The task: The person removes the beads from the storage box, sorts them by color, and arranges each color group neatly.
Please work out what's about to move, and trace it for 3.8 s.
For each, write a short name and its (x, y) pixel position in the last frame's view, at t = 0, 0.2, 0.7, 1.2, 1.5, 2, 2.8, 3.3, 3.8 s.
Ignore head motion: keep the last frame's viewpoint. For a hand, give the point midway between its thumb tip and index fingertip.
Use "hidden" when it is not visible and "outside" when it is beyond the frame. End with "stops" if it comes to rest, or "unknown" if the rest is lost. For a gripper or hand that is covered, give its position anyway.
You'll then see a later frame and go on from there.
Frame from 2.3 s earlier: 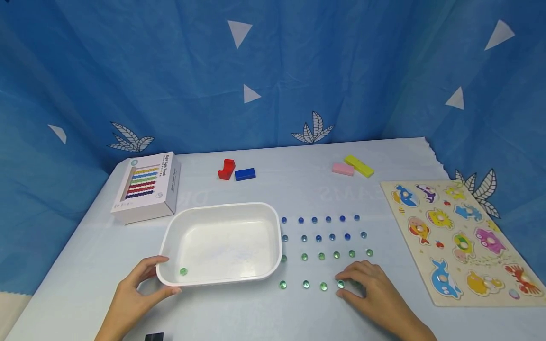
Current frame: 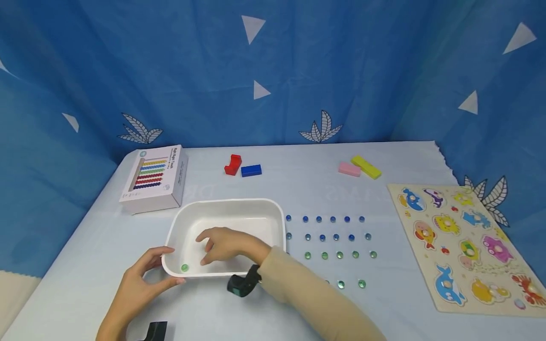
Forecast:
green glass bead: (184, 267) (184, 267) (177, 268) (230, 234) (323, 233) (384, 279) (382, 281) stops
right hand: (196, 255) (180, 266) (173, 273) (228, 239) (322, 237) (383, 284) (380, 286) stops

